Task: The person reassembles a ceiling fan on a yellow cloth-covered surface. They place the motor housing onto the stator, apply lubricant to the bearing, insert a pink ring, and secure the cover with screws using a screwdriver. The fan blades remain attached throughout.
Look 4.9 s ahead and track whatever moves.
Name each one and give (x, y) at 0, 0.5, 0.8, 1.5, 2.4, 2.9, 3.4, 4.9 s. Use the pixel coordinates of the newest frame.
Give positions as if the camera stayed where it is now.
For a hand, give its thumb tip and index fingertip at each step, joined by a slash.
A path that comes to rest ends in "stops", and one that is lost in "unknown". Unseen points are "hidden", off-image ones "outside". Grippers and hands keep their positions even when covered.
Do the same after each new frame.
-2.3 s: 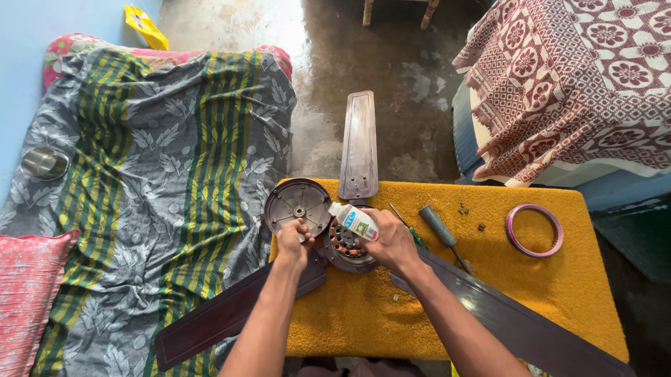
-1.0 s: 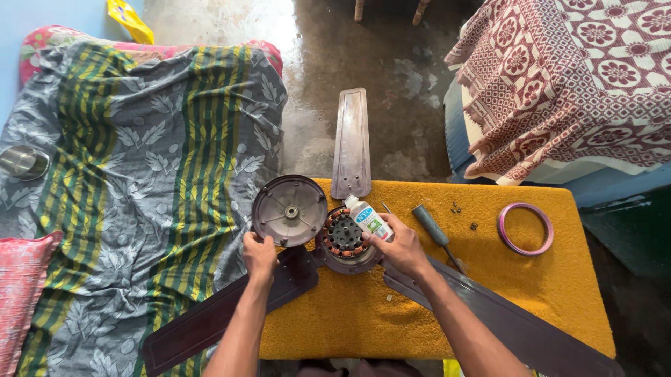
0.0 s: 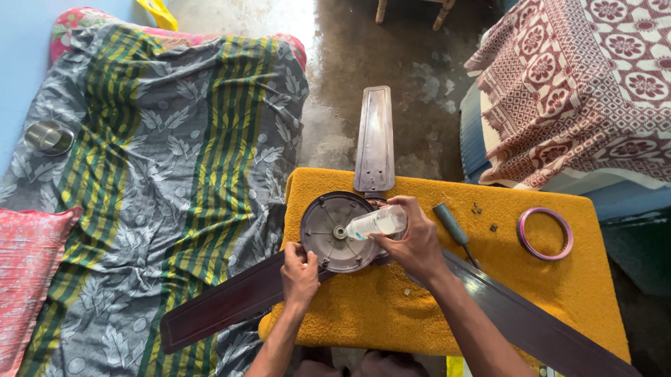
round purple motor cover: (340, 231) (352, 231) (361, 227) (381, 213) (426, 215) (491, 216) (490, 216) (499, 212)
clear plastic oil bottle: (376, 223) (375, 213) (380, 213) (411, 200) (448, 203) (492, 218) (489, 224) (468, 235)
left hand: (311, 250)/(305, 250) (324, 248)/(318, 249) (331, 243)/(325, 244) (344, 232)/(337, 231) (376, 234)/(370, 234) (433, 230)/(425, 228) (440, 226)/(429, 226) (433, 223)/(428, 222)
right hand: (372, 236)/(390, 204) (362, 228)/(377, 186) (370, 225)/(389, 181) (413, 202)/(439, 172) (450, 206)/(477, 179) (510, 212)/(517, 209) (502, 218)/(511, 219) (486, 244)/(490, 231)

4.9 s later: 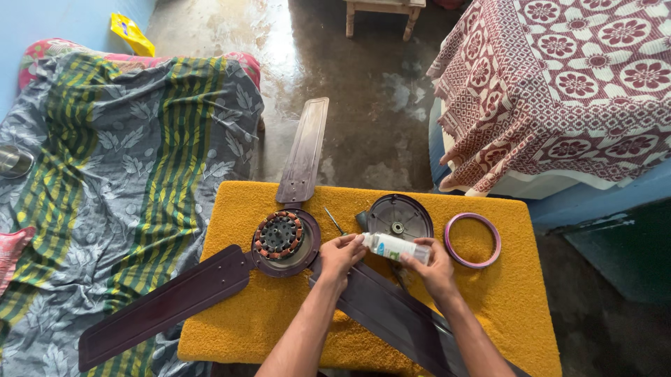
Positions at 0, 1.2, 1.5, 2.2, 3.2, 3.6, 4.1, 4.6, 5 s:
round purple motor cover: (398, 223) (398, 223) (398, 223) (398, 223) (404, 233) (402, 237) (381, 226) (405, 227) (423, 227)
clear plastic oil bottle: (396, 248) (382, 255) (377, 250) (418, 263) (444, 294) stops
left hand: (359, 237)/(359, 237) (355, 227)/(354, 227) (355, 224)/(347, 226) (355, 237)/(353, 234) (352, 252)/(352, 253) (351, 247)/(351, 249) (332, 216)/(361, 222) (345, 235)/(354, 236) (336, 249)/(342, 249)
right hand: (404, 257)/(413, 243) (392, 249)/(384, 266) (372, 265)/(384, 246) (424, 272)/(428, 261) (421, 261)/(418, 264) (423, 264)/(416, 262) (414, 237)/(416, 230) (438, 243)/(436, 235) (438, 247)/(433, 246)

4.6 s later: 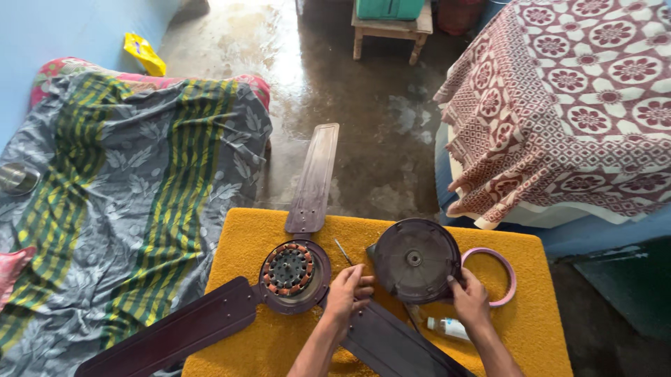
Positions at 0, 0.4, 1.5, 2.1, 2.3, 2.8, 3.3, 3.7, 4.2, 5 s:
round purple motor cover: (417, 261) (434, 258) (419, 254) (437, 254) (442, 252) (461, 248) (454, 258) (444, 261) stops
pink ring: (486, 276) (486, 276) (481, 275) (514, 287) (515, 290) (520, 284) (520, 284) (520, 284) (509, 293) (464, 266)
left hand: (355, 267)/(363, 267) (345, 280)/(350, 279) (397, 270)/(383, 261) (406, 273)/(403, 245) (408, 276)/(407, 244) (420, 268)/(424, 248) (419, 274)/(417, 269) (416, 289)/(415, 285) (408, 275)/(405, 278) (417, 262)/(400, 246)
right hand: (450, 277)/(448, 269) (448, 279)/(443, 277) (497, 291)/(507, 289) (533, 310)/(538, 311) (534, 312)/(549, 316) (455, 272)/(455, 257) (444, 288)/(448, 269) (429, 298)/(432, 277) (525, 300)/(540, 297) (487, 271)/(492, 263)

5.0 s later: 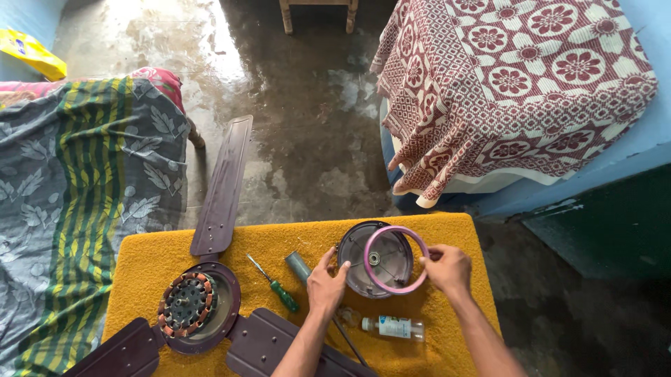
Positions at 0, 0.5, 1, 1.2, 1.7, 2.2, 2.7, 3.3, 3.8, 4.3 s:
pink ring: (396, 260) (374, 260) stops
left hand: (347, 264)/(330, 247) (346, 273)/(331, 253) (349, 269)/(333, 248) (349, 272)/(333, 243) (351, 266)/(333, 239) (343, 272)/(342, 253) (350, 277)/(329, 270) (357, 275)/(336, 271) stops
right hand: (421, 259)/(427, 249) (398, 257)/(402, 248) (402, 257)/(406, 247) (399, 258)/(404, 248) (395, 258)/(404, 252) (374, 278)/(377, 258) (378, 270)/(380, 258) (373, 261)/(373, 249) stops

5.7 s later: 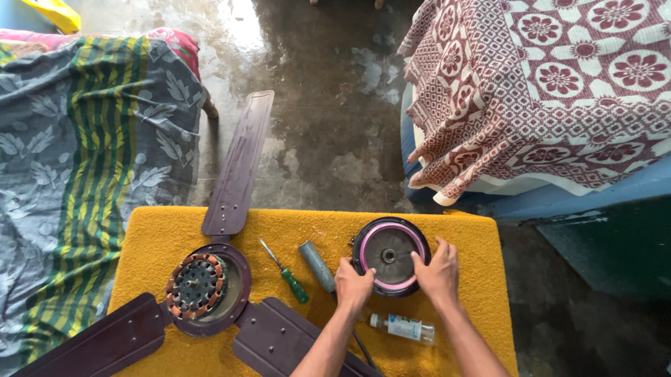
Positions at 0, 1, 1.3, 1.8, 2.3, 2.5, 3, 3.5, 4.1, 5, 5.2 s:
round purple motor cover: (390, 257) (333, 271) (273, 283) (188, 260) (179, 250) (184, 252) (188, 252) (136, 252) stops
pink ring: (391, 257) (334, 268) (276, 281) (191, 257) (180, 249) (184, 251) (188, 251) (134, 252) stops
purple three-blade ceiling fan with exposed stator: (204, 288) (204, 288) (204, 288) (204, 288) (205, 289) (202, 289) (201, 295) (208, 296) (208, 315) (221, 330) (222, 332)
left hand: (371, 270)/(350, 261) (310, 282)/(305, 253) (248, 300)/(245, 264) (177, 279)/(163, 254) (170, 267)/(155, 249) (174, 268)/(163, 250) (183, 268)/(158, 255) (175, 286)/(139, 256) (223, 323)/(211, 269) (258, 292)/(262, 299) (261, 297)/(264, 305)
right hand: (414, 252)/(440, 236) (367, 270)/(381, 256) (324, 275)/(329, 264) (271, 281)/(284, 267) (259, 275)/(279, 265) (255, 271)/(271, 266) (246, 275)/(249, 274) (254, 273)/(256, 273) (259, 292)/(259, 288) (258, 303)/(259, 296) (259, 309)/(258, 302)

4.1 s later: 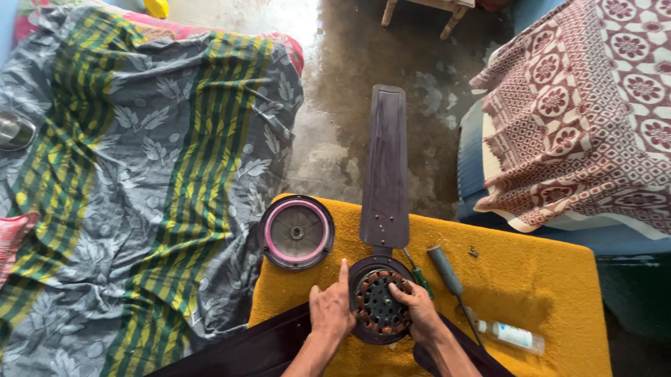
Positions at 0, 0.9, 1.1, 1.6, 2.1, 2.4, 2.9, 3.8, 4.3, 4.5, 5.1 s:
purple three-blade ceiling fan with exposed stator: (382, 301) (387, 316) (383, 319) (379, 321) (383, 321) (378, 320) (386, 318) (398, 322) stops
long screwdriver with grey-green handle: (458, 293) (458, 293) (458, 293) (458, 293) (458, 293) (458, 293) (458, 293) (499, 277) (481, 300) (474, 290) (460, 300)
left hand: (349, 311)/(340, 258) (371, 286)/(375, 292) (369, 290)/(374, 299) (369, 289)/(372, 298) (371, 293)/(355, 283) (370, 296)/(359, 293) (369, 293)/(354, 284) (398, 348)/(374, 277) (393, 337)/(370, 273) (392, 335)/(368, 274) (394, 333)/(376, 277)
right hand: (391, 285)/(382, 281) (397, 295)/(387, 289) (396, 301)/(386, 295) (385, 292)/(382, 300) (389, 281)/(374, 293) (384, 284)/(368, 295) (422, 285)/(419, 285) (482, 267)/(474, 248) (442, 312)/(427, 287) (437, 305)/(423, 285) (423, 316)/(427, 297)

